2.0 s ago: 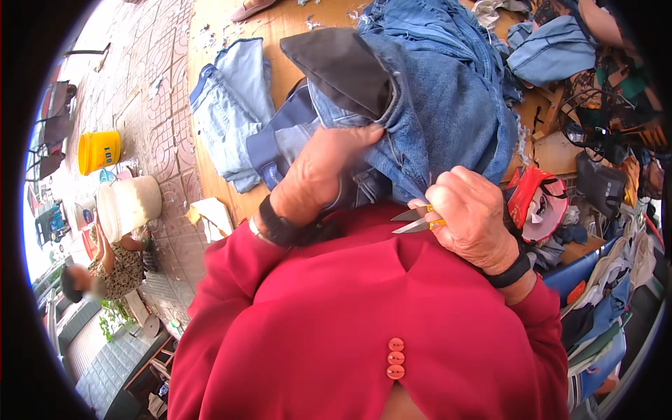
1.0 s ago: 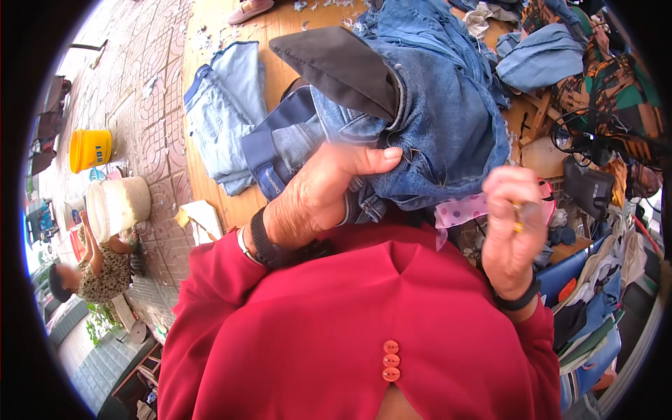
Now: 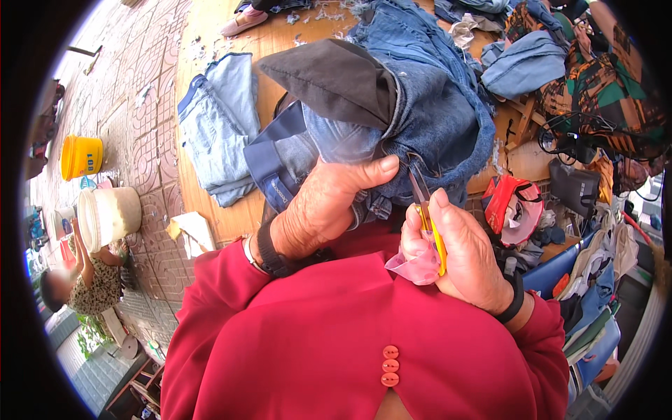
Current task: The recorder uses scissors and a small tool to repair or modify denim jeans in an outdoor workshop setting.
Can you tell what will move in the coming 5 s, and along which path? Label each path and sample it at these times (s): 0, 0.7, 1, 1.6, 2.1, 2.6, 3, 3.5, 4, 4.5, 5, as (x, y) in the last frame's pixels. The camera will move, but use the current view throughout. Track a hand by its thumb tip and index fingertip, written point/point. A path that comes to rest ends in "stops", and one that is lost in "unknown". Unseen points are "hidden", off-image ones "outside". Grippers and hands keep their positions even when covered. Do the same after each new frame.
yellow thread snips with pink ribbon: (426, 215) (431, 204) (429, 200) (428, 193) (436, 202) (439, 198) (440, 202) (436, 201) (434, 199) (436, 196) (430, 184)
left hand: (397, 162)/(395, 129) (402, 158)/(405, 132) (400, 157)/(406, 134) (399, 159)/(409, 141) (403, 159)/(410, 134) (405, 166)/(410, 139) (404, 164)/(411, 144) (402, 164)/(407, 140) (403, 166)/(408, 136) stops
right hand: (447, 193)/(407, 225) (452, 186)/(417, 215) (446, 194)/(417, 211) (424, 202)/(422, 193) (454, 185)/(424, 212) (460, 186)/(427, 207) (459, 193)/(428, 217) (454, 190)/(425, 219) (455, 184)/(422, 212) (453, 181)/(423, 209) (418, 192)/(428, 187)

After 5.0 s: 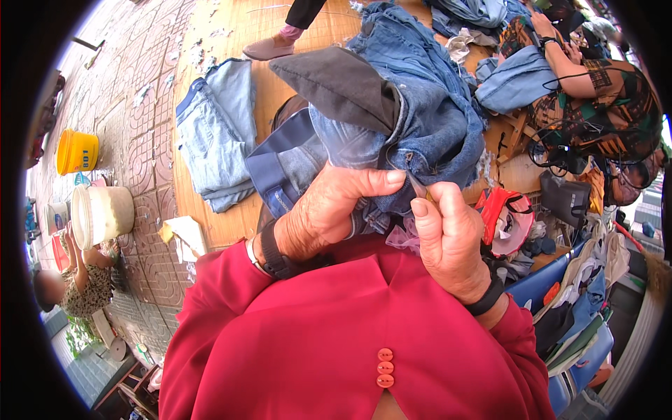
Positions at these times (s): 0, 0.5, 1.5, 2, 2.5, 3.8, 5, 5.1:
yellow thread snips with pink ribbon: (425, 193) (450, 182) (443, 182) (416, 189) (441, 185) (484, 165) (470, 180) (483, 177)
left hand: (401, 181)/(406, 146) (400, 182)/(405, 138) (373, 167)/(391, 152) (369, 176)/(385, 161) (377, 174)/(392, 150) (381, 174)/(395, 143) stops
right hand: (413, 201)/(423, 197) (453, 188)/(443, 186) (421, 182)/(429, 163) (428, 187)/(429, 173) (419, 184)/(426, 165) (455, 166)/(455, 170) (443, 163)/(451, 151) (456, 157)/(463, 147)

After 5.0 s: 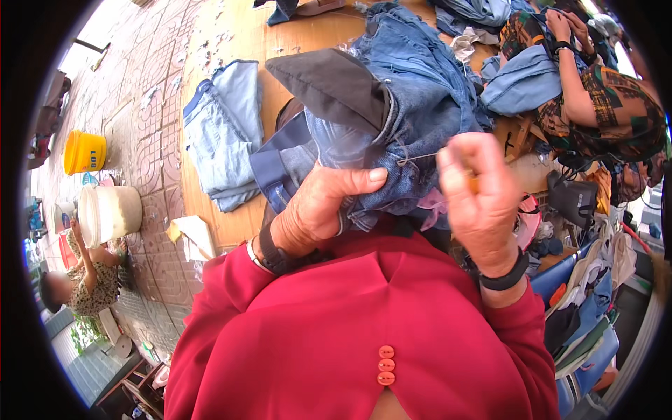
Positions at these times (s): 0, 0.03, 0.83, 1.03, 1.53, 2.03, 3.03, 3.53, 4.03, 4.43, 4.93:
blue denim jeans with dark pocket lining: (391, 129) (390, 130) (401, 140) (395, 140) (413, 138) (418, 148) (367, 114) (347, 147) (330, 147) stops
yellow thread snips with pink ribbon: (471, 178) (485, 175) (492, 175) (467, 166) (481, 149) (481, 212) (497, 194) (428, 180) (345, 111) (331, 94) (350, 89)
left hand: (382, 174)/(399, 144) (382, 173)/(399, 143) (363, 168)/(381, 146) (355, 160)/(376, 143) (368, 136)/(386, 122) (371, 126)/(391, 128) (233, 56)/(271, 55) (265, 158)/(274, 153) (265, 156)/(273, 150) (305, 134)/(297, 127) (317, 152)/(311, 132)
right hand: (444, 161)/(452, 149) (457, 155)/(464, 145) (483, 164)/(472, 141) (464, 173)/(455, 153) (481, 149)/(481, 139) (474, 210)/(490, 204) (492, 184)/(498, 169) (411, 183)/(404, 162) (324, 120)/(345, 124) (311, 103)/(329, 109) (324, 96)/(336, 94)

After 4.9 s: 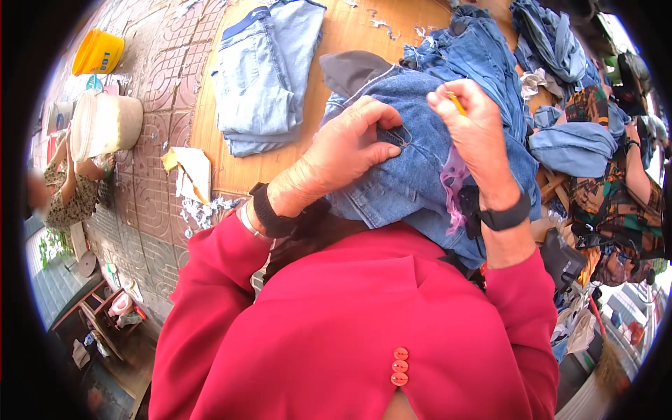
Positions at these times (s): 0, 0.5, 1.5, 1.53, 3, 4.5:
blue denim jeans with dark pocket lining: (415, 149) (417, 148) (410, 139) (409, 139) (406, 135) (411, 138)
yellow thread snips with pink ribbon: (457, 103) (480, 150) (446, 155) (447, 154) (430, 149) (432, 156)
left hand: (394, 151)/(398, 127) (395, 142)/(402, 136) (390, 154)/(388, 140) (390, 156)/(387, 141) (393, 164)/(382, 143) (389, 147)/(393, 145)
right hand: (428, 96)/(436, 97) (479, 155)/(480, 154) (440, 166)/(456, 153) (441, 167)/(456, 153) (432, 162)/(437, 142) (429, 164)/(442, 158)

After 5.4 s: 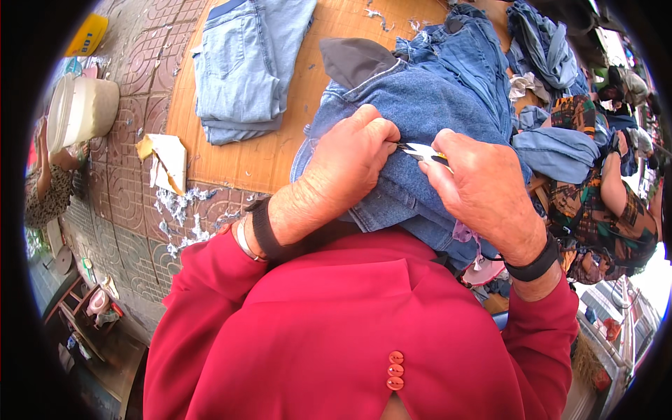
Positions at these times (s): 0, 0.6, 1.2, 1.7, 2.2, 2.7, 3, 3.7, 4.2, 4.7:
blue denim jeans with dark pocket lining: (413, 136) (412, 137) (410, 143) (410, 143) (410, 143) (424, 146) (434, 161) (461, 161) (446, 179) (460, 200)
yellow thread snips with pink ribbon: (432, 155) (432, 156) (452, 161) (456, 163) (455, 176) (461, 178) (478, 197) (446, 194) (541, 255) (489, 265)
left hand: (389, 145)/(393, 140) (390, 145)/(393, 142) (380, 132)/(378, 134) (200, 181)/(195, 178) (339, 122)/(335, 117) (353, 110)/(363, 98) (377, 145)/(394, 131) (388, 183)/(402, 145) (369, 154)/(389, 147) (404, 214)/(426, 188)
right hand: (430, 165)/(446, 158) (431, 165)/(448, 162) (443, 168)/(458, 158) (449, 170)/(463, 159) (443, 179)/(456, 171) (451, 186)/(460, 176) (450, 196)/(464, 182) (448, 196)/(456, 190) (540, 241)/(541, 233) (469, 249)/(478, 239)

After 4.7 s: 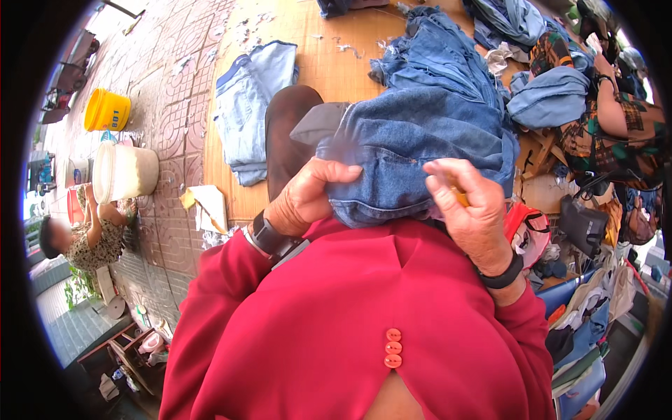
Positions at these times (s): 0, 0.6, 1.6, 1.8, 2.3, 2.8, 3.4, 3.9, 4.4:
yellow thread snips with pink ribbon: (458, 193) (421, 230) (466, 184) (462, 197) (453, 192) stops
left hand: (358, 169)/(378, 149) (394, 161)/(407, 161) (391, 149)/(406, 150) (391, 148)/(406, 149) (392, 154)/(408, 154) (394, 159)/(405, 157) unknown
right hand: (429, 184)/(431, 170) (419, 222)/(411, 201) (453, 193)/(467, 169) (446, 204)/(464, 182) (436, 201)/(460, 180) (437, 199)/(457, 183) stops

